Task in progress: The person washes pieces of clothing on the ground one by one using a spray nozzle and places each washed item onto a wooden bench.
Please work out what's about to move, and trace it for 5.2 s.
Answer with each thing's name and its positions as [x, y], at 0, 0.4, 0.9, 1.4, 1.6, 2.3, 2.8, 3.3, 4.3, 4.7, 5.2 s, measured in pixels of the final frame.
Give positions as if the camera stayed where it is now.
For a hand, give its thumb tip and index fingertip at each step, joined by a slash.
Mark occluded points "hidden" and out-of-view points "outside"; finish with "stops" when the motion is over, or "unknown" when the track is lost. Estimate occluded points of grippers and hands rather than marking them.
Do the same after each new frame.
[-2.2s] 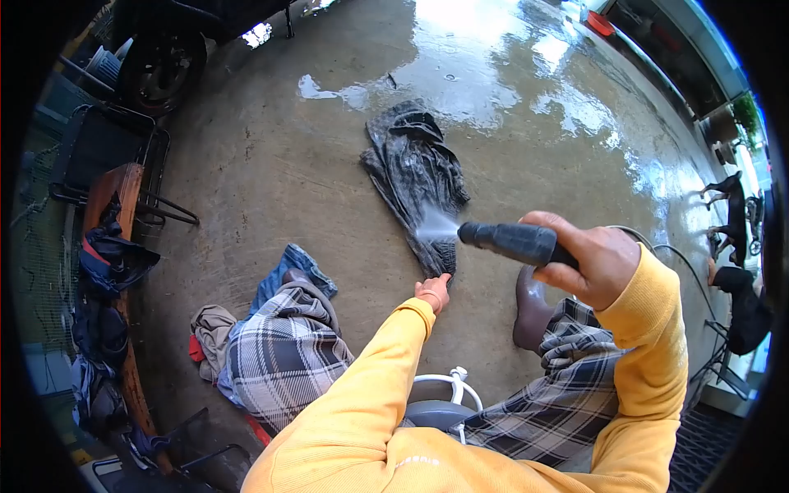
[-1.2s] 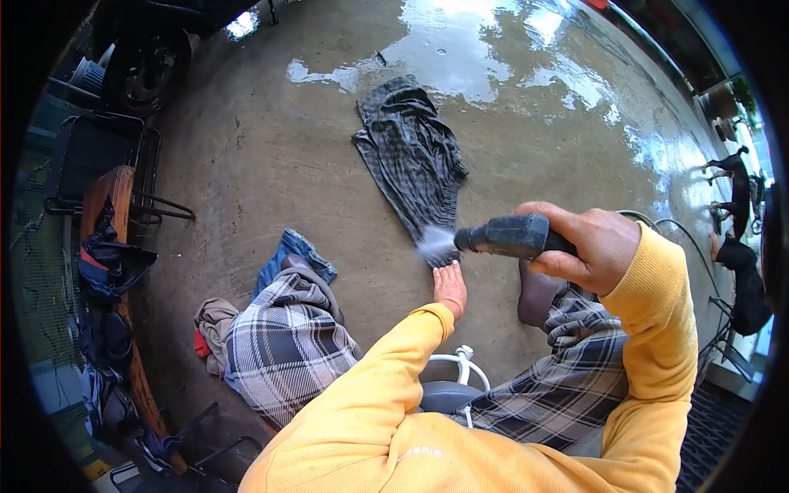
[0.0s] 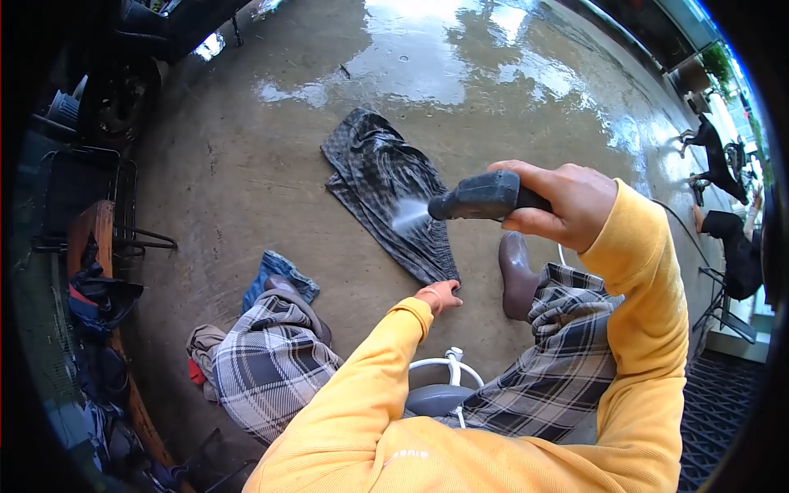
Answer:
dark gray patterned shorts: [388, 187] [390, 191] [385, 194] [387, 191] [379, 174] [376, 229] [385, 221] [411, 210] [330, 109] [357, 199] [357, 199]
black spray gun with hose: [483, 197] [469, 227] [489, 183] [489, 159] [515, 180] [623, 355] [623, 355] [623, 355] [623, 355] [527, 199] [529, 199]
left hand: [459, 304]/[457, 285] [452, 305]/[453, 283] [451, 305]/[452, 284] [446, 290]/[447, 272] [423, 239]/[427, 224] [365, 297]/[392, 235] [262, 233]/[258, 214] [383, 219]/[385, 198] [167, 174]/[196, 152] [326, 317]/[339, 274] [342, 290]/[352, 252]
right hand: [513, 223]/[493, 173] [497, 254]/[474, 201] [511, 221]/[501, 177] [519, 196]/[499, 132] [512, 198]/[509, 153] [436, 237]/[426, 230] [499, 199]/[489, 186] [456, 206]/[452, 194] [487, 111]/[471, 96] [537, 204]/[543, 189] [545, 211]/[555, 195]

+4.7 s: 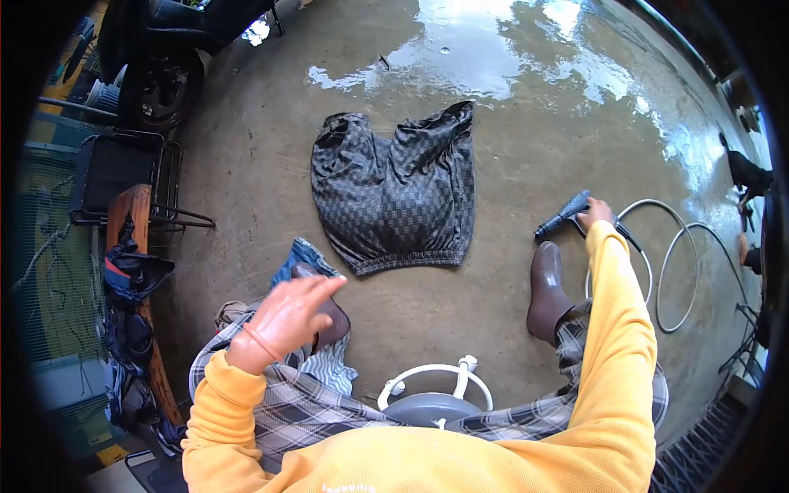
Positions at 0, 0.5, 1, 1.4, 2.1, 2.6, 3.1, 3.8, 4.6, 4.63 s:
black spray gun with hose: [570, 211] [574, 210] [564, 233] [618, 230] [507, 278] [509, 269] [471, 281] [309, 339] [267, 355] [273, 347]
left hand: [325, 321]/[341, 280] [345, 295]/[361, 258] [348, 344]/[373, 302] [339, 367]/[364, 331] [350, 359]/[375, 326] [351, 366]/[378, 331] [353, 368]/[380, 335] [363, 388]/[390, 357] [364, 403]/[396, 374] [364, 402]/[396, 372]
right hand: [582, 217]/[590, 200] [590, 225]/[602, 208] [572, 252]/[570, 248] [600, 273]/[624, 210] [532, 291]/[538, 246] [537, 271]/[545, 238] [512, 276]/[516, 228] [398, 325]/[398, 250] [347, 355]/[351, 271] [352, 356]/[358, 275]

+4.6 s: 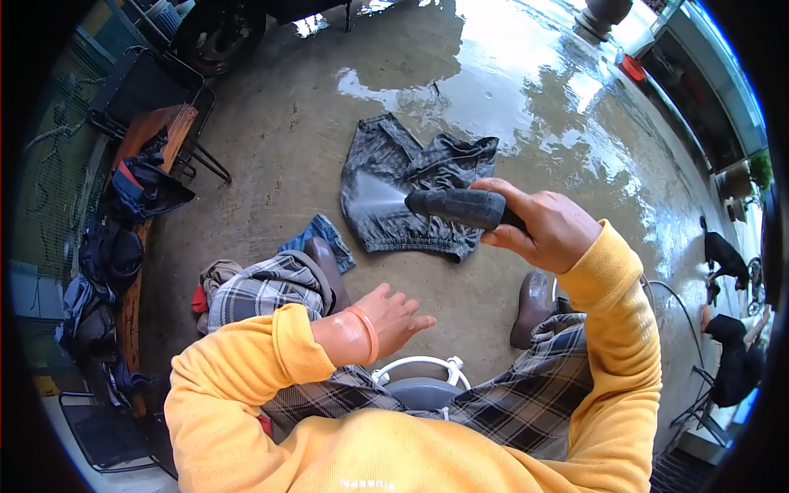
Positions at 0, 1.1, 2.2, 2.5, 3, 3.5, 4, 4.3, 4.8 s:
dark gray patterned shorts: [409, 185] [403, 183] [422, 173] [403, 173] [413, 175] [413, 176] [406, 171] [411, 196] [408, 202]
black spray gun with hose: [466, 207] [535, 201] [497, 222] [521, 189] [509, 209] [482, 221] [497, 187] [476, 207] [498, 164]
left hand: [398, 344]/[432, 318] [372, 259]/[367, 232] [414, 278]/[411, 262] [417, 261]/[418, 252] [420, 271]/[423, 257] [420, 269]/[420, 255] [422, 267]/[424, 257] [438, 284]/[441, 279] [437, 279]/[440, 277]
right hand: [483, 239]/[482, 201] [535, 228]/[539, 208] [496, 258]/[499, 228] [520, 227]/[527, 201] [508, 236]/[514, 208] [485, 251]/[494, 221] [500, 215]/[513, 188] [487, 232]/[485, 197] [505, 200]/[504, 169]

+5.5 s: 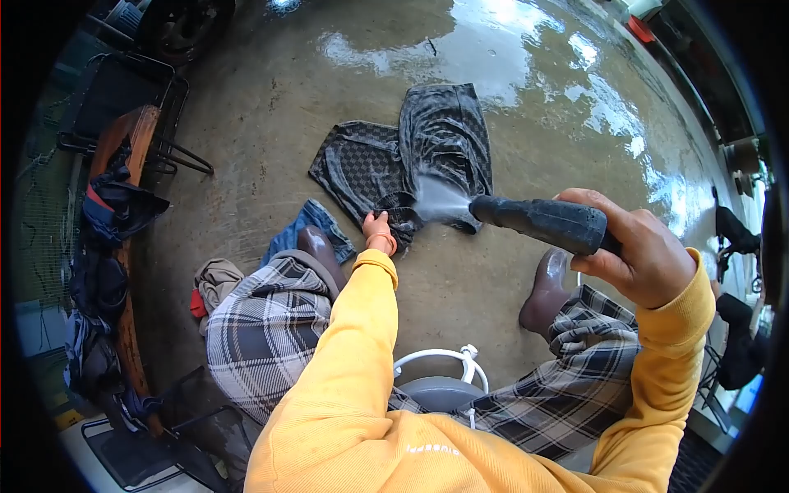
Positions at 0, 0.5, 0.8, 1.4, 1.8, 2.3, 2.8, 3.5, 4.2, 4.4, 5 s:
dark gray patterned shorts: [404, 166] [406, 164] [411, 156] [384, 118] [410, 159] [412, 161] [407, 162] [422, 172] [427, 190] [430, 189] [435, 195]
black spray gun with hose: [549, 222] [545, 217] [600, 185] [689, 169] [557, 250] [546, 234] [585, 192] [511, 254] [573, 159] [535, 219] [474, 260]
left hand: [384, 211]/[373, 209] [400, 215]/[388, 197] [436, 188]/[426, 189] [356, 178]/[362, 174] [446, 249]/[446, 254] [447, 253]/[444, 255] [460, 261]/[462, 267] [470, 276]/[463, 277] [440, 241]/[427, 227] [455, 269]/[442, 247] [471, 289]/[461, 257]
right hand: [568, 270]/[563, 209] [560, 259]/[559, 204] [610, 212]/[604, 184] [705, 214]/[699, 187] [580, 298]/[573, 234] [556, 269]/[560, 222] [585, 236]/[590, 197] [537, 297]/[524, 238] [588, 181]/[587, 141] [563, 261]/[550, 196] [501, 305]/[491, 242]

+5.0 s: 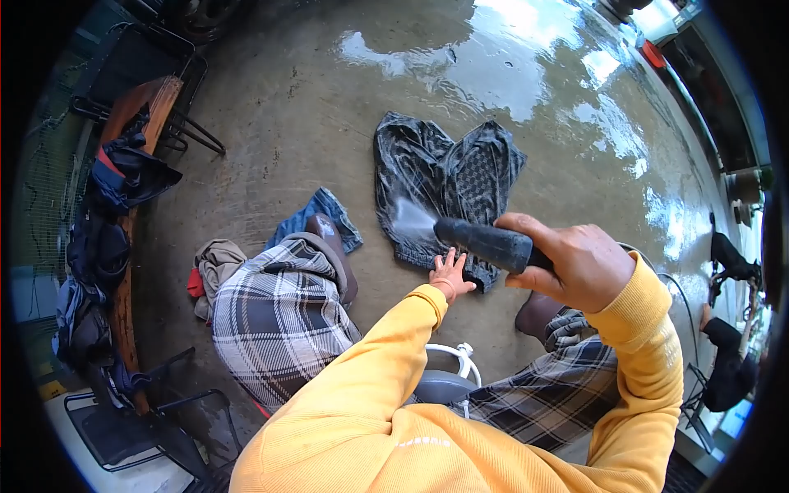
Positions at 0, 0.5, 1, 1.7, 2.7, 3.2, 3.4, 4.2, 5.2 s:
dark gray patterned shorts: [444, 195] [443, 196] [437, 200] [463, 194] [439, 106] [367, 7] [370, 39] hidden [97, 271]
black spray gun with hose: [493, 244] [525, 221] [519, 208] [599, 183] [649, 201] [661, 214] [652, 215] hidden [609, 177]
white and gray striped cloth: hidden hidden hidden hidden hidden hidden hidden [287, 366] [273, 350]
left hand: [472, 288]/[464, 256] [406, 245]/[388, 230] [403, 244]/[388, 228] [453, 253]/[463, 246] [498, 37]/[530, 27] unknown
right hand: [516, 286]/[509, 230] [541, 255]/[535, 206] [530, 263]/[530, 194] [611, 213]/[610, 176] [657, 212]/[648, 204] [670, 225]/[661, 215] [668, 224]/[659, 212] unknown

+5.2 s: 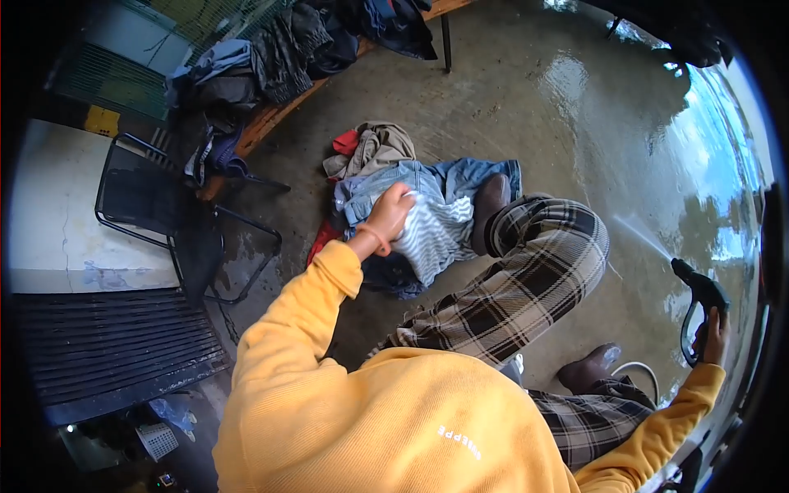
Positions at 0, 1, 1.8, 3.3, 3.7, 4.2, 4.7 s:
black spray gun with hose: [703, 288] [732, 343] [677, 287] [680, 283] [672, 302] [623, 327] [611, 347]
white and gray striped cloth: [434, 234] [679, 126] [607, 218] [587, 269] [582, 274] [569, 296] [568, 295]
left hand: [416, 199]/[414, 195] [650, 119]/[633, 92] [577, 289]/[583, 287] [554, 346]/[559, 350] [571, 289]/[571, 288] [572, 269]/[576, 266] [586, 247]/[586, 245]
right hand: [716, 307]/[712, 303] [734, 357]/[731, 355] [692, 291]/[702, 273] [690, 294]/[701, 276] [687, 310]/[697, 287] [626, 335]/[641, 320] [594, 284]/[598, 281]

